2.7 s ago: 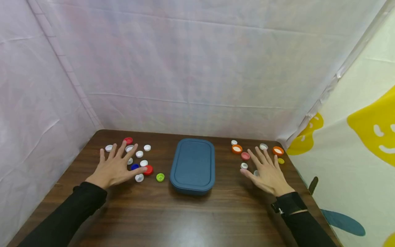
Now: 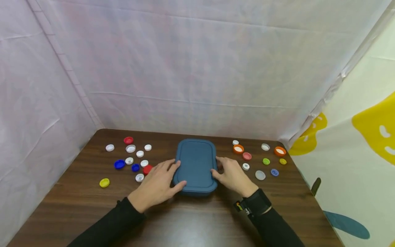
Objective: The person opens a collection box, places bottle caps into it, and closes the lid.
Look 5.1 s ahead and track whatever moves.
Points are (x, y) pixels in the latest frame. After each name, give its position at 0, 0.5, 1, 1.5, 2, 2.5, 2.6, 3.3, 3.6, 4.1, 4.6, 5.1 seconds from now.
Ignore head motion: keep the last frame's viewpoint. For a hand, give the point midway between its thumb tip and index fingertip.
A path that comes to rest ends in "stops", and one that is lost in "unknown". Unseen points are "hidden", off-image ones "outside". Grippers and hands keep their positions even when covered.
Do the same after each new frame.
left hand: (181, 171) (181, 168) (176, 157) (175, 156) (172, 159) (170, 170) (170, 172) (169, 175) (170, 172) (190, 184) (189, 188) (189, 189)
right hand: (212, 163) (213, 161) (212, 157) (213, 158) (223, 167) (222, 161) (221, 159) (219, 157) (219, 159) (219, 170) stops

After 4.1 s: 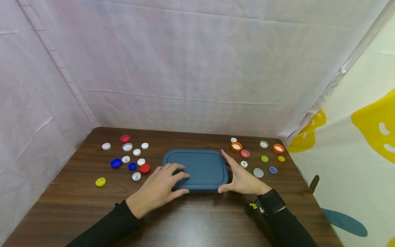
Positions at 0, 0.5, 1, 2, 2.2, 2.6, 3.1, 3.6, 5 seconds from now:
blue plastic lid: (195, 169) (194, 168) (195, 168) (194, 163) (194, 161) (195, 157) (194, 146) (192, 142) (189, 145)
left hand: (187, 183) (186, 187) (186, 188) (185, 178) (184, 174) (182, 164) (180, 145) (181, 135) (183, 131)
right hand: (217, 168) (217, 169) (216, 169) (215, 170) (215, 171) (215, 177) (219, 187) (219, 190) (218, 191)

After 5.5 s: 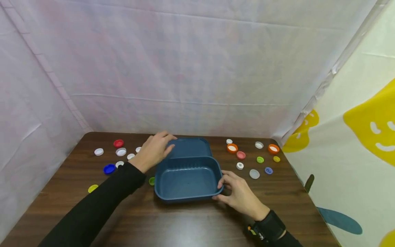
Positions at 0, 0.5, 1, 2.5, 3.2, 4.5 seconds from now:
left hand: (174, 143) (165, 162) (158, 168) (155, 169) stops
right hand: (215, 193) (214, 193) (213, 192) (224, 155) (227, 148) (219, 148)

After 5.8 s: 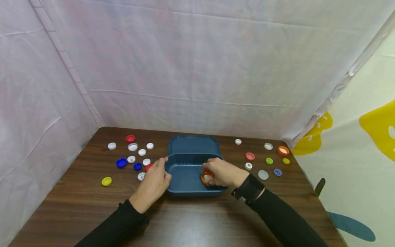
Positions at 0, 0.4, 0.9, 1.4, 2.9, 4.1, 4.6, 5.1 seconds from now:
small white bottle cap: (238, 141) (238, 141) (238, 141) (238, 141) (237, 145) (210, 164) (198, 185) (199, 185)
right hand: (203, 178) (203, 169) (213, 147) (226, 140) (232, 144) (205, 166) (197, 181) (200, 175)

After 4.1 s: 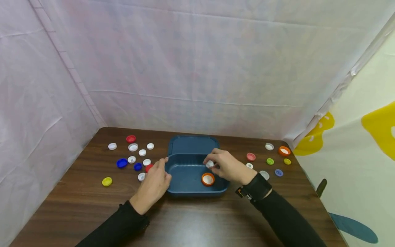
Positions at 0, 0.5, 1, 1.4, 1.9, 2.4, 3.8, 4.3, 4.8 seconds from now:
small white bottle cap: (210, 164) (198, 185) stops
right hand: (205, 166) (197, 181) (200, 175) (207, 168) (222, 157) (235, 152) (246, 156) (248, 156) (244, 154)

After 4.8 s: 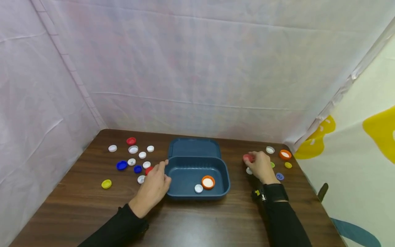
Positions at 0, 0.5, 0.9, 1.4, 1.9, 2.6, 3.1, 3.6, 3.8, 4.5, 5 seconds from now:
pink bottle cap: (248, 158) (235, 156) (223, 164) (218, 178) (217, 190) stops
right hand: (244, 157) (232, 156) (220, 164) (214, 178) (214, 176) (226, 161) (234, 161) (239, 165) (241, 166) stops

